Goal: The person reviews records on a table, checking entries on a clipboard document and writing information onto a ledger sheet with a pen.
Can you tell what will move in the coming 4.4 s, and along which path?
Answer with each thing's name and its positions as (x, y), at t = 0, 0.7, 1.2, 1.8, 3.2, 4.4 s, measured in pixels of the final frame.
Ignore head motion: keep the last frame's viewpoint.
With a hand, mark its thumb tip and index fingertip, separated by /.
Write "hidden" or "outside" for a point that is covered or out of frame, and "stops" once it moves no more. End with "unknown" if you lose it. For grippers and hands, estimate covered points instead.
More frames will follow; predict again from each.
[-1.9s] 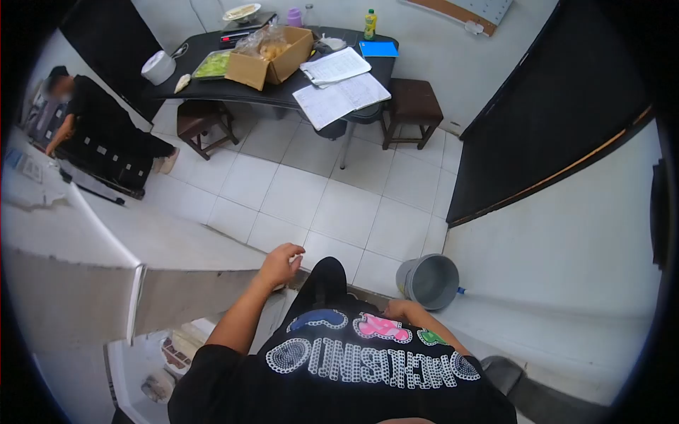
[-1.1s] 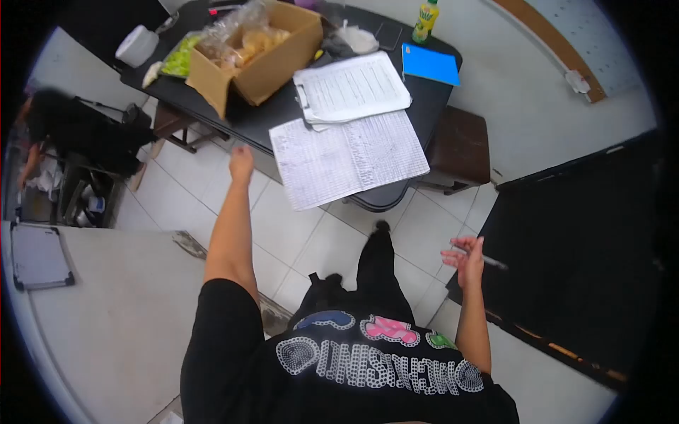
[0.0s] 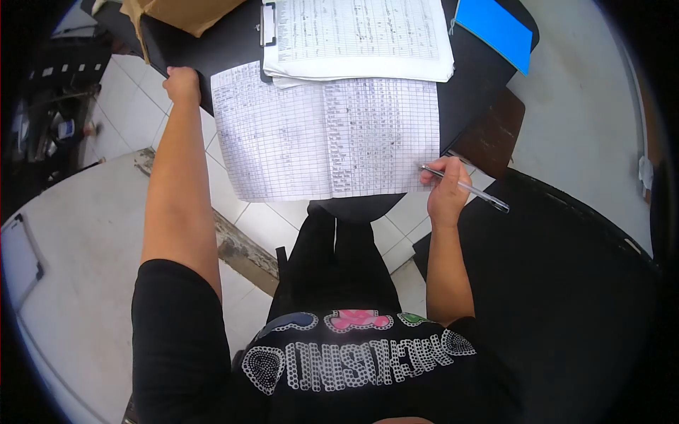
clear ballpoint pen: (465, 187) (443, 191) (440, 192) (440, 183) (436, 171) (439, 174)
right hand: (453, 158)/(434, 168) (418, 162)/(406, 172) (413, 164)/(405, 172) (410, 158)/(407, 171) (409, 151)/(402, 165) (408, 153)/(402, 166)

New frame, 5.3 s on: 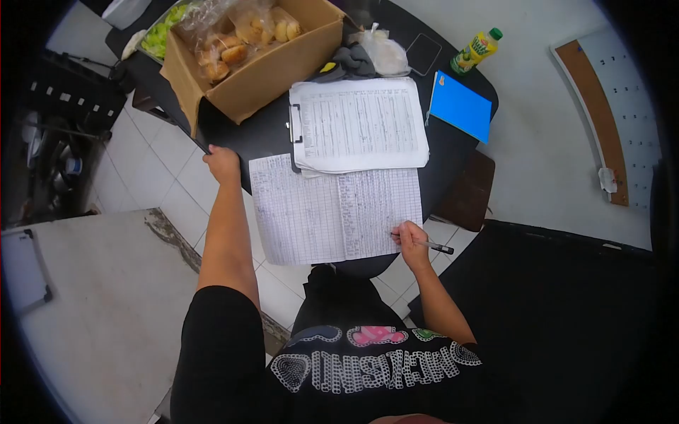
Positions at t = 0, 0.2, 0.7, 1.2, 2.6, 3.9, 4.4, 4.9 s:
clear ballpoint pen: (422, 242) (422, 243) (422, 242) (358, 188) (323, 167) (352, 163) (369, 162) (384, 162)
right hand: (401, 225)/(395, 234) (401, 226)/(396, 235) (399, 227)/(396, 235) (346, 177)/(340, 171) (322, 156)/(316, 151) (344, 158)/(347, 148) (362, 155)/(366, 145) (376, 156)/(381, 146)

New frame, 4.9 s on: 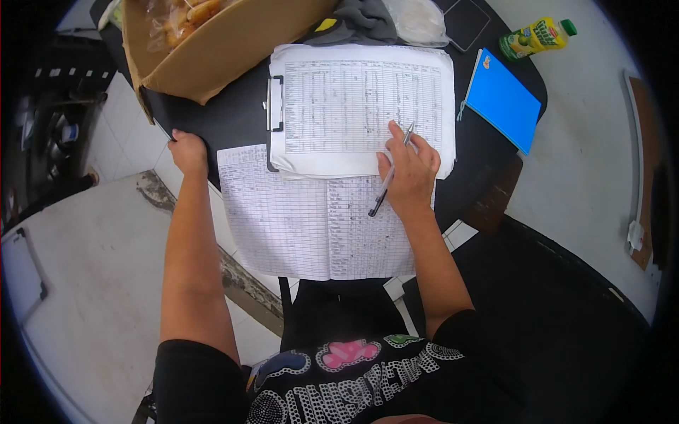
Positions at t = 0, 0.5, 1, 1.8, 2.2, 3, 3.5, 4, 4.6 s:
clear ballpoint pen: (393, 170) (406, 169) (419, 168) (417, 169) (417, 168) (424, 169) (425, 170) stops
right hand: (383, 159)/(391, 147) (397, 156)/(407, 146) (411, 155)/(421, 145) (409, 156)/(419, 147) (409, 156)/(419, 147) (412, 156)/(423, 148) (414, 157)/(424, 150) (417, 155)/(428, 137) (420, 154)/(435, 132)

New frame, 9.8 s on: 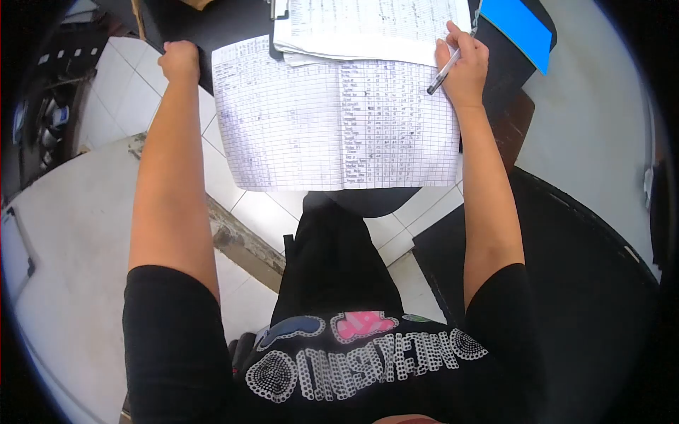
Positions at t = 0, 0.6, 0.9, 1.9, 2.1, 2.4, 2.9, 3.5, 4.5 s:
clear ballpoint pen: (451, 61) (466, 164) (468, 162) (468, 166) (467, 166) (467, 167) (469, 165) (478, 162) (463, 164)
left hand: (171, 42)/(170, 59) (167, 44)/(169, 59) (167, 43)/(167, 55) (177, 45)/(167, 45) stops
right hand: (439, 44)/(448, 29) (447, 141)/(446, 139) (438, 141)/(447, 147) (437, 135)/(444, 152) (435, 135)/(442, 152) (436, 135)/(443, 152) (438, 135)/(444, 152) (447, 135)/(451, 152) (429, 133)/(438, 152)

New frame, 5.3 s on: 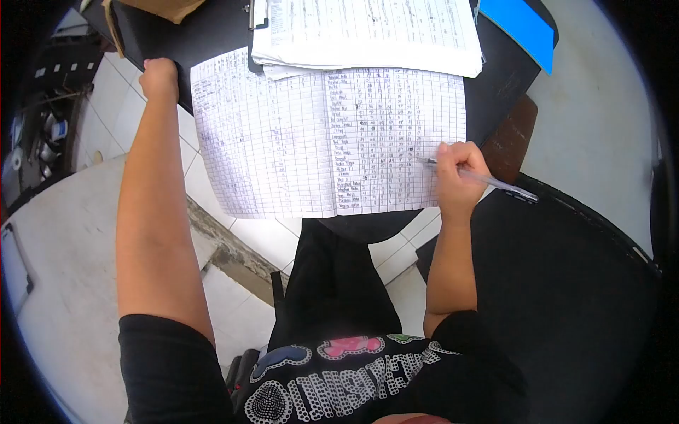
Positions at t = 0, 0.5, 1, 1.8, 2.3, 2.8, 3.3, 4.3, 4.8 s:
clear ballpoint pen: (477, 177) (470, 189) (464, 189) (464, 190) stops
right hand: (440, 145)/(445, 163) (443, 146)/(440, 140) stops

